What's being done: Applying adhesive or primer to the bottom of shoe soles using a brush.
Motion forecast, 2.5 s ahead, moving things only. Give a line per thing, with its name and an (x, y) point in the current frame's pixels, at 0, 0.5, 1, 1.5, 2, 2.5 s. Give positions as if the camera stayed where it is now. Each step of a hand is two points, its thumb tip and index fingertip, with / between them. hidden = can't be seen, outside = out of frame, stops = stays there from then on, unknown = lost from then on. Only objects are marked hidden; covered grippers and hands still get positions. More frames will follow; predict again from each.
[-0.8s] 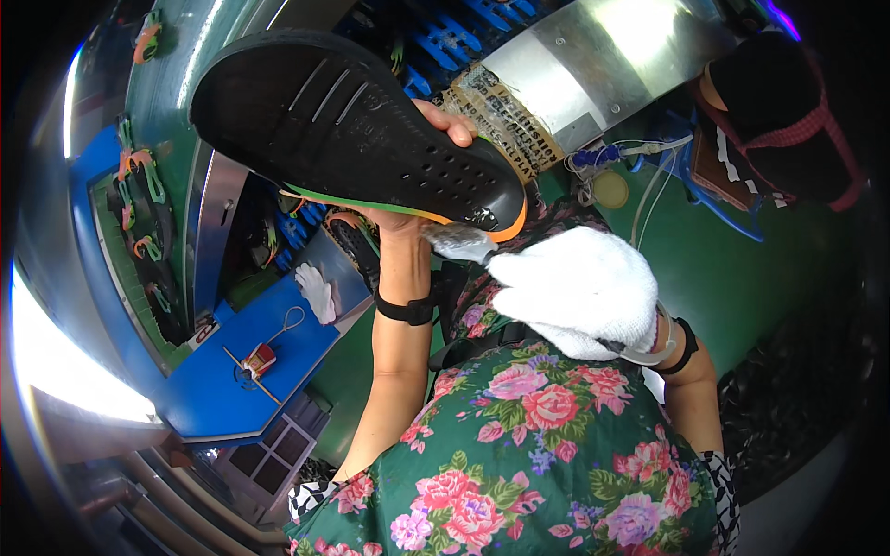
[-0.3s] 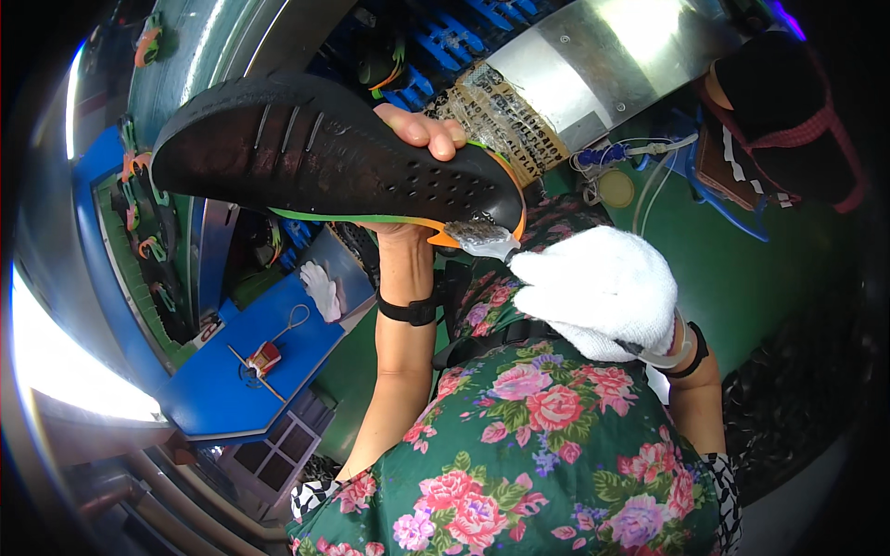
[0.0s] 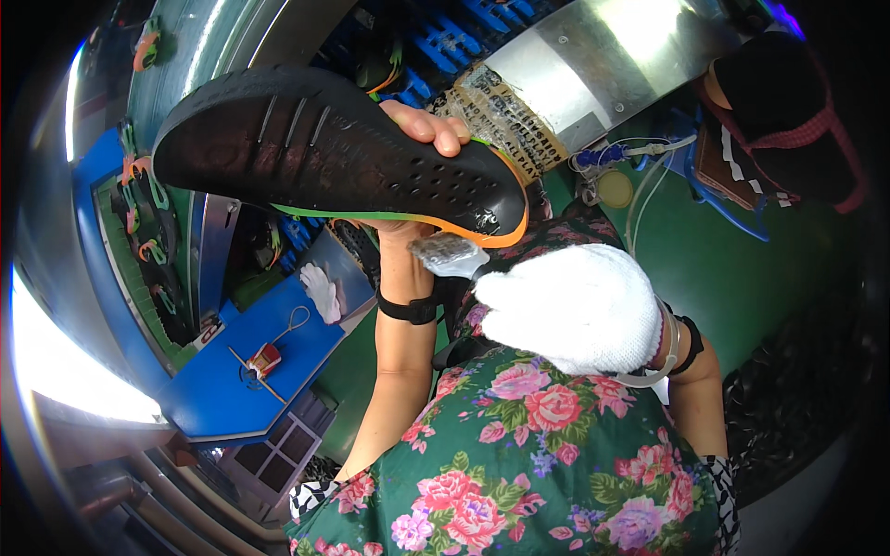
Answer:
black shoe sole with orange and green trim: (341, 153) (346, 147) (352, 146) (398, 131) (477, 119) (520, 145)
adhesive brush with feed tube: (478, 268) (491, 263) (503, 279) (518, 238) (497, 264) (498, 287)
left hand: (321, 190)/(417, 130) (338, 179)/(422, 124) (343, 177)/(429, 130) (315, 175)/(457, 130) (353, 116)/(500, 96) (448, 87)/(535, 124)
right hand: (536, 335)/(498, 322) (535, 320)/(509, 315) (551, 315)/(542, 304) (546, 290)/(530, 278) (533, 300)/(501, 295) (542, 310)/(520, 305)

